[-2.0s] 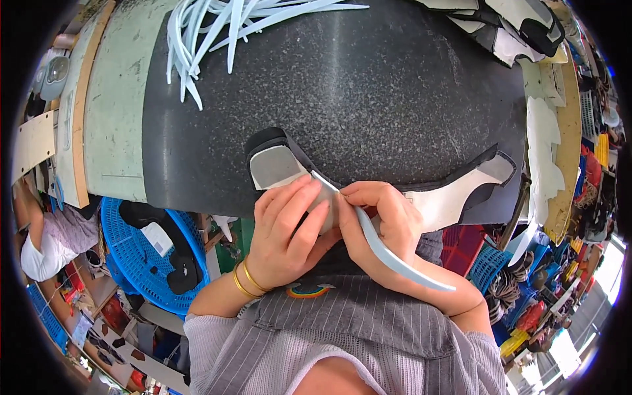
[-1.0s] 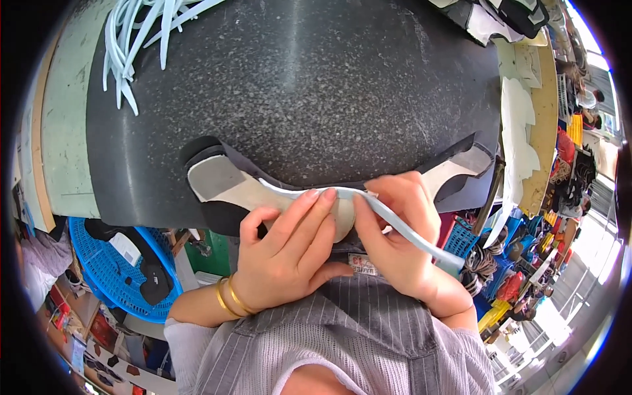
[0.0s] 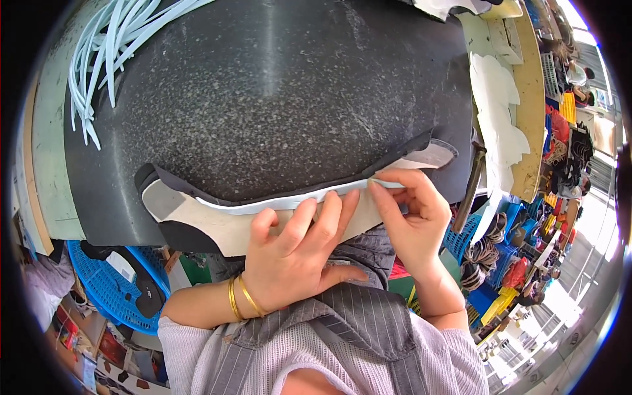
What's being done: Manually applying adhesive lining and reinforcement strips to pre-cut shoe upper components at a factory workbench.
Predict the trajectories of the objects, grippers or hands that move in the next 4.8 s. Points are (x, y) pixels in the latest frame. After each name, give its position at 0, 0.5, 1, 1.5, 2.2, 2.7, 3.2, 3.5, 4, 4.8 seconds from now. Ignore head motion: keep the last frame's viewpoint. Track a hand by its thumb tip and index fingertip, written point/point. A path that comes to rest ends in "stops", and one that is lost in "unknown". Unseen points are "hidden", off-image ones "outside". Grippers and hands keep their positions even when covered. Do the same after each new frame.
black and cream shoe upper: (311, 219) (305, 220) (297, 220) (272, 184) (298, 188) (298, 188) (298, 188) (298, 188) (294, 179) (296, 190)
light blue foam strip: (301, 199) (298, 195) (297, 198) (237, 139) (269, 118) (294, 105) (294, 105) (294, 105) (294, 105) (288, 116)
white notched reinforcement piece: hidden hidden hidden hidden (489, 139) (509, 185) (285, 188) (283, 192) (310, 204) (298, 201)
left hand: (366, 274)/(344, 199) (382, 251)/(350, 202) (376, 242)/(367, 179) (328, 220)/(353, 162) (487, 141)/(482, 98) (544, 137)/(510, 101) (237, 198)/(225, 168) (245, 198)/(235, 170) (286, 224)/(310, 194) (263, 214)/(291, 195)
right hand: (373, 189)/(379, 175) (390, 170)/(395, 161) (385, 154)/(395, 149) (401, 149)/(416, 140) (500, 139)/(507, 126) (520, 196)/(526, 188) (331, 180)/(322, 144) (335, 187)/(325, 152) (336, 204)/(322, 180) (329, 205)/(323, 186)

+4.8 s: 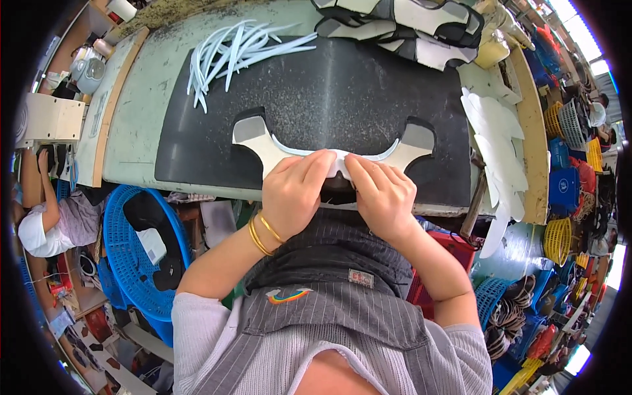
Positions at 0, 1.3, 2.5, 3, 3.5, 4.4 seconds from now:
black and cream shoe upper: (336, 178) (339, 165) (342, 204) (325, 185) (325, 181) (315, 186)
white notched reinforcement piece: (337, 166) (325, 184) hidden hidden hidden hidden
left hand: (311, 173)/(333, 154) (337, 137)/(343, 113) (337, 215)/(335, 179) (348, 207)/(355, 193) (386, 177)/(380, 172) (390, 176)/(392, 167)
right hand: (358, 178)/(354, 157) (334, 198)/(333, 164) (382, 217)/(382, 206) (391, 202)/(387, 179) (406, 177)/(411, 165) (405, 159)/(408, 153)

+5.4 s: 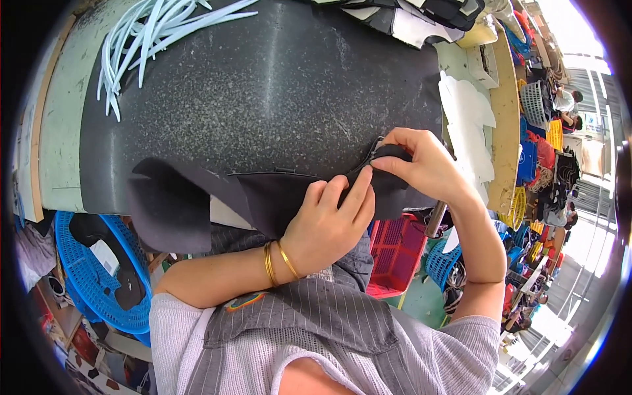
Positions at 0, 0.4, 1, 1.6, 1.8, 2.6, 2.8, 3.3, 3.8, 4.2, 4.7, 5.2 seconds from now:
black and cream shoe upper: (281, 200) (279, 201) (277, 203) (280, 198) (273, 204) (267, 211) (258, 211) (274, 191) (293, 181) (304, 187) (300, 192) (292, 191)
left hand: (357, 215)/(365, 188) (353, 213)/(365, 184) (350, 211)/(363, 180) (352, 210)/(365, 179) (349, 208)/(360, 175) (350, 221)/(376, 161) (350, 219)/(378, 155) (276, 237)/(291, 214) (215, 232)/(215, 219) (220, 215)/(212, 186) (196, 215)/(195, 194) (196, 139)/(190, 151)
right hand: (377, 163)/(379, 151) (368, 159)/(375, 152) (370, 161)/(375, 153) (365, 155)/(372, 147) (363, 154)/(377, 139) (385, 160)/(395, 157) (387, 154)/(398, 155) (336, 232)/(350, 174) (246, 238)/(245, 188) (259, 220)/(256, 208) (245, 226)/(222, 183) (230, 225)/(208, 179)

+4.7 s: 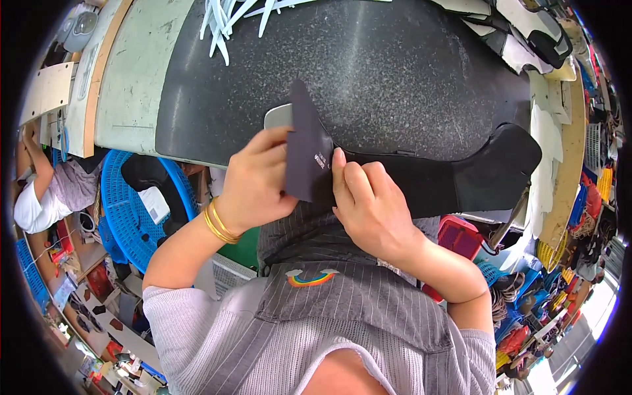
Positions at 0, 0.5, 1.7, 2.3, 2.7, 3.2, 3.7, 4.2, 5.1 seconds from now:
black and cream shoe upper: (395, 180) (382, 175) (399, 182) (391, 171) (376, 168) (389, 140) (315, 107) (151, 65) (151, 65)
black and cream shoe upper: hidden hidden hidden hidden hidden (518, 7) (518, 7) outside (383, 149)
left hand: (299, 179)/(307, 157) (326, 102)/(312, 113) (299, 114)/(289, 75) (328, 214)/(334, 160) (379, 210)/(395, 186) (393, 183)/(403, 163) (268, 148)/(277, 115) (221, 48)/(216, 30) (380, 163)/(398, 115)
right hand: (343, 200)/(337, 152) (325, 196)/(321, 146) (330, 202)/(313, 142) (382, 208)/(375, 190) (417, 214)/(410, 191) (508, 188)/(519, 170) (372, 135)/(351, 119) (481, 6)/outside (473, 194)/(489, 180)

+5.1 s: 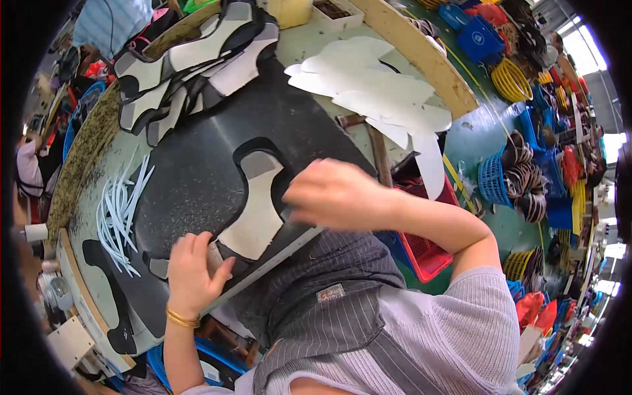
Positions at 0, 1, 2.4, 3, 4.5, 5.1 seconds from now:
black and cream shoe upper: (232, 249) (240, 226) (240, 226) (248, 239) (245, 249) (251, 249)
white notched reinforcement piece: hidden (385, 112) (216, 217) (235, 250) (240, 257) (252, 252)
left hand: (231, 263)/(209, 231) (374, 134)/(368, 120) (200, 285)/(197, 253) (223, 273)/(212, 262) (227, 281)/(234, 260) (261, 285)/(252, 266)
right hand: (304, 210)/(296, 191) (400, 112)/(392, 100) (241, 198)/(231, 186) (244, 230)/(234, 218) (270, 249)/(242, 246) (165, 199)/(164, 196)

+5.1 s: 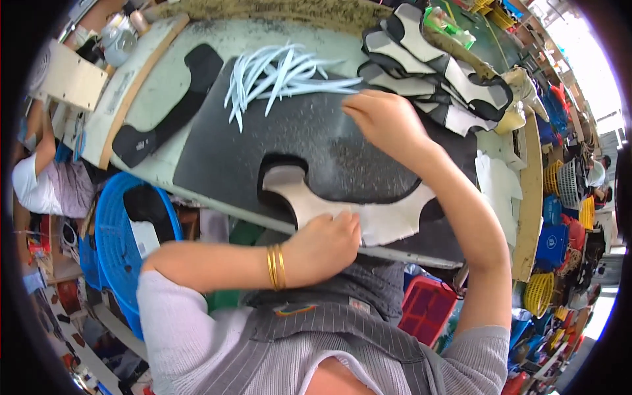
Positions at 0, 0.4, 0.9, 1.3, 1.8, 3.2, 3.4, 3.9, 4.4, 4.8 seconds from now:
black and cream shoe upper: (355, 219) (352, 220) (352, 220) (348, 212) (360, 230) (345, 229) (341, 230) (357, 232) stops
white notched reinforcement piece: (363, 223) (352, 224) (352, 224) (348, 216) (362, 237) (339, 234) (339, 234) (365, 239) (360, 235) (350, 238)
light blue foam strip: hidden (301, 80) (445, 177) (473, 266) (371, 251) (364, 221) (360, 216) (357, 215) (361, 214) (355, 216)
left hand: (338, 249)/(349, 231) (282, 88)/(287, 85) (387, 220)/(403, 199) (317, 230)/(332, 210) (330, 260)/(332, 228) (318, 255)/(321, 212) (337, 262)/(329, 216) (364, 283)/(357, 224) (392, 278)/(384, 221) (397, 273)/(390, 231)
right hand: (353, 120)/(350, 116) (309, 110)/(313, 105) (409, 210)/(419, 183) (428, 265)/(442, 257) (344, 229)/(351, 222) (360, 227)/(363, 217) (358, 223)/(364, 215) (388, 228)/(391, 217) (405, 223)/(413, 218) (411, 216)/(417, 211)

